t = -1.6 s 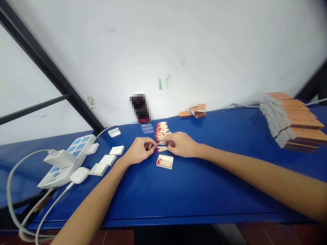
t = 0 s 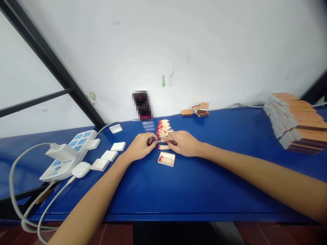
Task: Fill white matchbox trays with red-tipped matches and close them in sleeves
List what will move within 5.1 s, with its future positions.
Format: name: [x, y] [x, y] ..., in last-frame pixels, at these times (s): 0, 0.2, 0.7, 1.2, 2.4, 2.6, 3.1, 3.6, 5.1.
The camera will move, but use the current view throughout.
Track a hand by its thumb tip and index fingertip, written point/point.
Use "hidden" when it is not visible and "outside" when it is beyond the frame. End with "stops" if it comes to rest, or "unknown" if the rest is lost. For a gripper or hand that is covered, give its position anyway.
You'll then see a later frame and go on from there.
left hand: [157, 142]/[158, 142] [157, 142]/[158, 144] [158, 143]/[159, 144] [154, 142]/[160, 139] [157, 144]/[160, 143] [157, 144]/[159, 143] [155, 144]/[159, 145] [161, 146]/[159, 145] [163, 147]/[160, 146]
right hand: [170, 143]/[165, 145] [170, 141]/[166, 142] [170, 143]/[167, 144] [169, 142]/[166, 144] [169, 143]/[165, 144] [172, 142]/[166, 144] [170, 142]/[167, 143] [164, 148]/[165, 146] [166, 148]/[170, 149]

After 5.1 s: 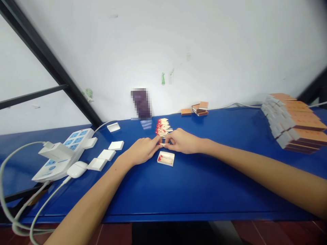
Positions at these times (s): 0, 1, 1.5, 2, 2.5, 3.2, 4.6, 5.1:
small bunch of red-tipped matches: [165, 145] [164, 144] [165, 152] [167, 154] [165, 155] hidden hidden hidden
single red-tipped match: hidden hidden hidden [173, 174] [172, 176] [168, 140] hidden hidden
left hand: [162, 146]/[159, 145] [160, 148]/[159, 146] [162, 154]/[159, 157] [161, 154]/[165, 157] [163, 163]/[161, 156] outside/[175, 232] unknown
right hand: [165, 147]/[169, 148] [166, 147]/[168, 149] [171, 154]/[175, 158] [172, 154]/[177, 156] [180, 173]/[183, 172] [174, 154]/[177, 156] [172, 152]/[172, 156] [167, 138]/[167, 138]

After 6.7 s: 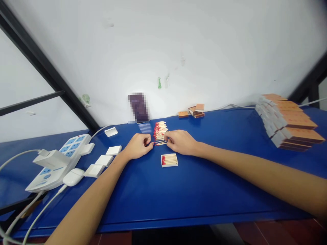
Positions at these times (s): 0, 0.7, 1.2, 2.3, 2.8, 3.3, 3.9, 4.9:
left hand: [153, 144]/[146, 146] [154, 142]/[146, 147] [153, 142]/[155, 140] [151, 142]/[155, 142] [152, 144]/[155, 143] [153, 144]/[155, 145] stops

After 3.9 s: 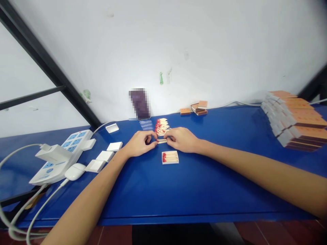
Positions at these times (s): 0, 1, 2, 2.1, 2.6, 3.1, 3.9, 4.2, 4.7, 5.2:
small bunch of red-tipped matches: [162, 142] [162, 142] [161, 142] [162, 142] [162, 142] [161, 143] [162, 142] [162, 142] [162, 141] [169, 154]
left hand: [157, 143]/[157, 141] [158, 143]/[157, 143] [159, 144]/[158, 142] [159, 143]/[158, 143] [158, 143]/[157, 144] [160, 144]/[158, 145] [160, 143]/[158, 143] [159, 143]/[158, 143] [160, 143]/[157, 144] [167, 156]/[162, 160]
right hand: [169, 140]/[166, 142] [168, 142]/[167, 142] [167, 143]/[166, 144] [167, 142]/[166, 144] [166, 144]/[166, 144] [167, 143]/[166, 145] [167, 143]/[168, 144] [167, 143]/[168, 144] [168, 143]/[169, 143] [179, 154]/[180, 159]

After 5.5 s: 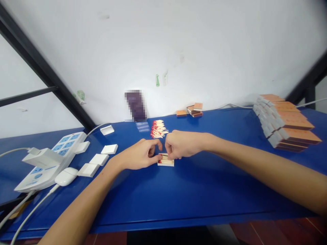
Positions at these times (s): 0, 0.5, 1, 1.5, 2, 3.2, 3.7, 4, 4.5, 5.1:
white matchbox tray with matches: [166, 160] [166, 159] [168, 154] [167, 154] [168, 154] [171, 153] [172, 154] [174, 153] [174, 156] [206, 133]
orange matchbox sleeve: [181, 114] [181, 114] [181, 112] [181, 120] [180, 132] [189, 150] [189, 152] [188, 152] [183, 156] [219, 133]
small bunch of red-tipped matches: [165, 157] [166, 158] [168, 153] [167, 153] [168, 153] [171, 152] [173, 153] [173, 152] hidden hidden
left hand: [162, 157]/[161, 154] [169, 170]/[162, 157] [169, 158]/[162, 152] [160, 149]/[163, 152] [167, 153]/[163, 153] [172, 159]/[167, 152] [173, 160]/[169, 153] [174, 160]/[175, 148] [181, 166]/[184, 148] [164, 148]/[168, 145]
right hand: [173, 158]/[178, 161] [185, 120]/[183, 117] [182, 123]/[176, 116] [182, 122]/[177, 116] [180, 136]/[176, 129] [192, 159]/[182, 147] [191, 161]/[181, 146] [190, 160]/[181, 146] [186, 164]/[178, 154] [224, 140]/[213, 129]

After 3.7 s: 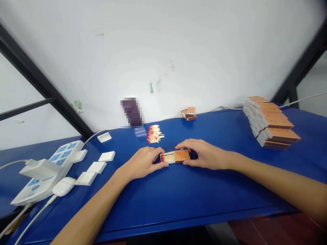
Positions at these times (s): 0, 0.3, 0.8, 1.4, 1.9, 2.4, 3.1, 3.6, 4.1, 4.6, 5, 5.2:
white matchbox tray with matches: [168, 158] [169, 157] [170, 160] [197, 136] hidden hidden hidden hidden hidden hidden hidden hidden
orange matchbox sleeve: [182, 156] [182, 155] [177, 159] [208, 136] [291, 132] [285, 133] stops
empty white matchbox tray: [107, 157] [107, 157] [107, 157] [107, 157] [107, 157] [121, 154] [141, 149] [158, 159] stops
orange matchbox sleeve: [191, 110] [191, 110] [191, 110] [191, 110] [191, 110] [191, 110] [187, 111] [185, 120] [183, 132] stops
left hand: [169, 164]/[165, 157] [169, 163]/[170, 152] [176, 169]/[178, 151] [159, 153]/[163, 150] [141, 139]/[141, 141] [124, 141]/[118, 141] [140, 135]/[141, 147] [151, 143]/[154, 148] [152, 151]/[158, 155] [150, 148]/[155, 153] [148, 145]/[153, 150] [144, 140]/[148, 145]
right hand: [185, 164]/[175, 150] [184, 163]/[176, 150] [181, 168]/[173, 157] [213, 143]/[203, 133] [300, 141]/[290, 132] [283, 141]/[278, 131] [191, 114]/[185, 111] [170, 141]/[166, 139] [164, 139]/[161, 139] [163, 139]/[162, 139] stops

